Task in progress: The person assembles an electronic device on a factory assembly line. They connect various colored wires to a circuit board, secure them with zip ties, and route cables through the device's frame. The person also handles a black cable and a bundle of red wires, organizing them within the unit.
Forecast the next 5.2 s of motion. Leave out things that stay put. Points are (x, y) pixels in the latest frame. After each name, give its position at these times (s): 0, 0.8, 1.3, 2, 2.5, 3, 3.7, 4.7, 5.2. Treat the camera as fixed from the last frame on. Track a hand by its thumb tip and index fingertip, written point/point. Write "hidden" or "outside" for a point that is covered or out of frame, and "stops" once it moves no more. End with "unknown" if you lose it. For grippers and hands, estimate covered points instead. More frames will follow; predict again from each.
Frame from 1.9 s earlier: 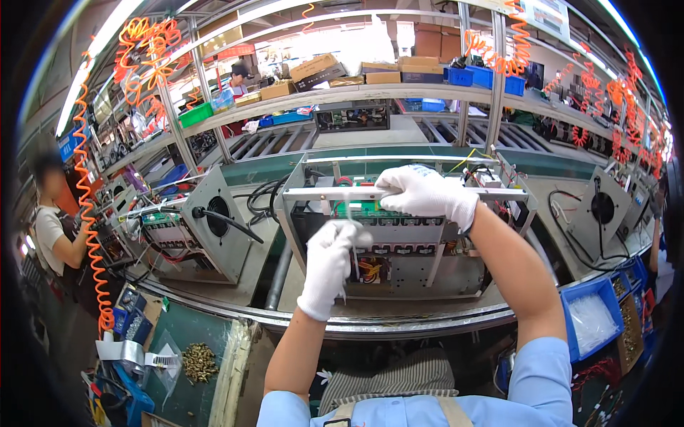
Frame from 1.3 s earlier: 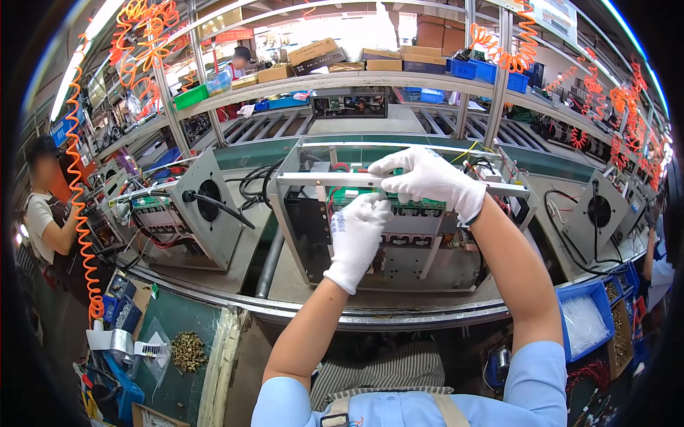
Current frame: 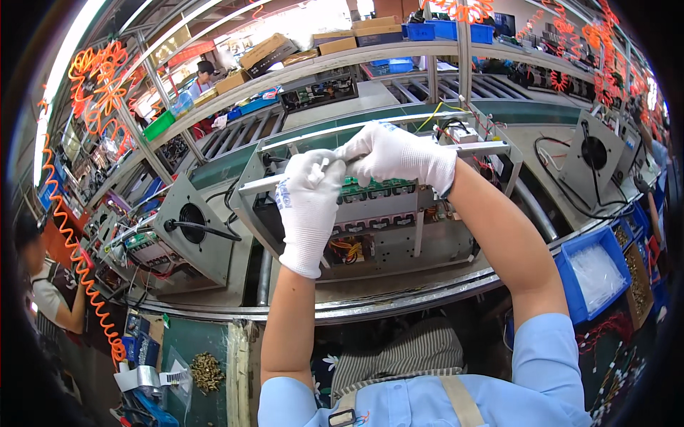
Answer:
bunch of white zip ties: (324, 168) (383, 335) (305, 279) (333, 278) hidden hidden hidden (372, 331) hidden
long wide white zip tie: (347, 162) (348, 202) stops
thin white zip tie: hidden hidden (368, 243) (343, 245) (327, 250) (321, 256) (321, 263) (314, 263) (314, 263)
left hand: (341, 158)/(334, 161) (385, 336)/(396, 333) (302, 260)/(310, 253) (306, 245)/(311, 246) (323, 262)/(324, 254) (321, 261)/(320, 256) (316, 268)/(319, 249) (386, 301)/(393, 304) (400, 314)/(402, 312)
right hand: (364, 176)/(335, 166) (387, 326)/(382, 319) (401, 246)/(401, 232) (360, 254)/(359, 245) (335, 258)/(333, 245) (330, 262)/(326, 246) (333, 284)/(330, 277) (382, 338)/(379, 336) (558, 318)/(560, 313)

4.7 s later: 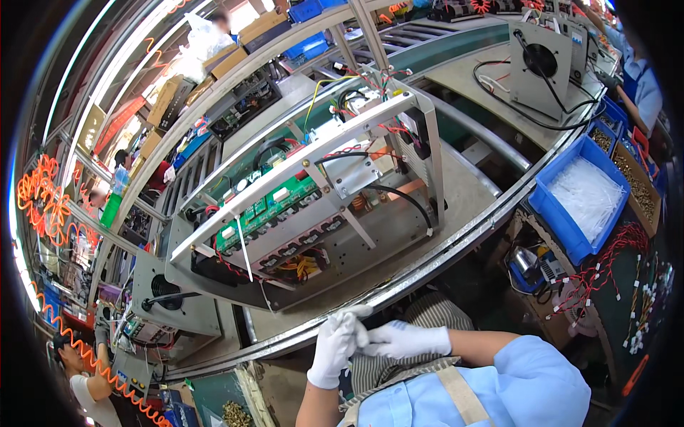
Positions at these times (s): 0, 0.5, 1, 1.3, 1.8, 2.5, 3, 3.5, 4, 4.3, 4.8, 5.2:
bunch of white zip ties: (348, 344) hidden hidden hidden hidden (366, 332) (366, 297) (391, 282) (392, 284) (392, 287) (393, 287) (386, 281)
twisted red and blue wire with white connectors: hidden hidden hidden hidden hidden (404, 303) (389, 275) (383, 187) (383, 194) (383, 197) (392, 196) hidden
left hand: (349, 311)/(363, 308) (371, 317)/(377, 310) (411, 316)/(413, 311) (419, 319)/(422, 311) (409, 333)/(413, 323) (389, 319)/(385, 306) (387, 281)/(381, 268) (390, 281)/(386, 269) (391, 285)/(387, 271) (391, 286)/(386, 272) (393, 286)/(389, 273) (388, 284)/(383, 270)
right hand: (365, 344)/(363, 341) (554, 265)/(555, 258) (651, 309)/(651, 313) (649, 312)/(649, 319) unknown

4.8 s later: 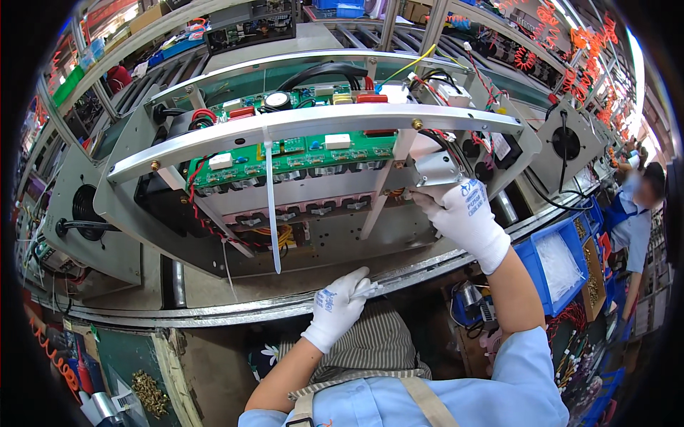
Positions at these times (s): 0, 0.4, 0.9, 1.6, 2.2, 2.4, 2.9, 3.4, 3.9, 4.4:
bunch of white zip ties: (366, 288) (363, 280) hidden outside (259, 347) (331, 315) (386, 232) (384, 255) (369, 301) (357, 305)
twisted red and blue wire with white connectors: (408, 194) hidden hidden hidden hidden hidden (414, 211) (410, 242) (404, 247) (401, 248)
thin white zip tie: hidden hidden hidden hidden hidden (379, 296) (438, 249) (438, 306) (452, 293) (413, 281)
left hand: (367, 287)/(364, 271) (366, 285)/(362, 267) outside unknown
right hand: (422, 199)/(421, 191) (404, 214)/(409, 195) (373, 286)/(361, 273) (352, 307)/(338, 298) (318, 345)/(305, 328) (394, 303)/(389, 295) (428, 261)/(427, 253) (420, 310)/(413, 308) (447, 295)/(435, 292) (408, 290)/(391, 290)

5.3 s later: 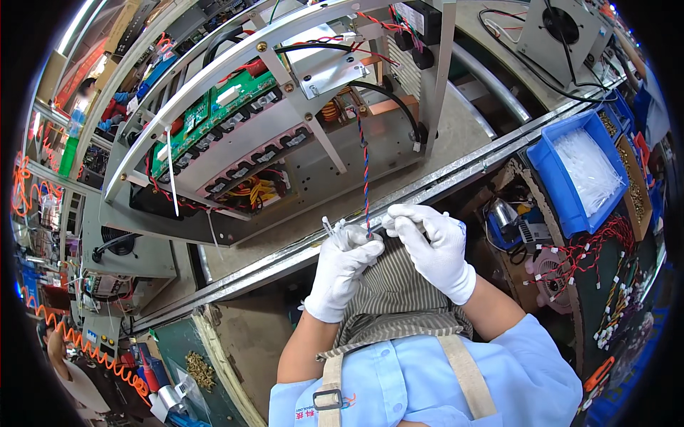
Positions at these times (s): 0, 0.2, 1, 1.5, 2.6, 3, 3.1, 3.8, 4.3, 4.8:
bunch of white zip ties: (337, 234) (336, 234) (341, 234) (354, 243) (352, 243) (352, 239) (360, 234) (391, 255) (340, 265) hidden
twisted red and blue wire with white connectors: (366, 174) (365, 174) (366, 174) (373, 167) (368, 159) (370, 158) (374, 155) (386, 153) (384, 88) hidden
thin white zip tie: (411, 220) (416, 218) (408, 216) (397, 225) hidden hidden hidden hidden hidden hidden
left hand: (378, 247)/(364, 242) (378, 247)/(364, 241) (383, 242)/(370, 244) (375, 240)/(375, 238) (380, 233)/(363, 207) (379, 229)/(366, 208) (379, 230)/(371, 213) (400, 256)/(403, 243) (361, 254)/(363, 240) (350, 270)/(358, 254)
right hand: (399, 222)/(394, 210) (406, 220)/(398, 209) (391, 227)/(385, 219) (382, 232)/(380, 216) (384, 224)/(376, 204) (389, 231)/(377, 212) (391, 231)/(378, 213) (386, 244)/(380, 220) (387, 118)/(384, 98) (360, 82)/(358, 76)

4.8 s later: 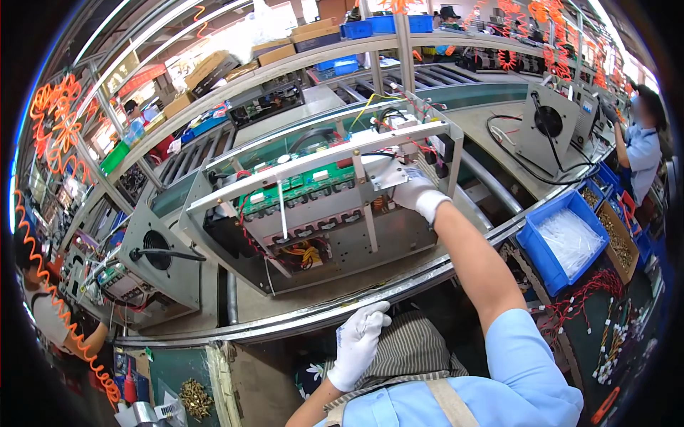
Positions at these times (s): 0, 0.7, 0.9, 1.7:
open gray metal chassis with green circuit board: (329, 201) (323, 209) (321, 214) (318, 200)
left hand: (375, 317)/(381, 308) (246, 280)/(236, 274) (235, 280)/(229, 272) (344, 292)/(327, 273)
right hand: (388, 185)/(386, 180) (453, 161)/(445, 150) (438, 160)/(430, 154) (405, 252)/(408, 226)

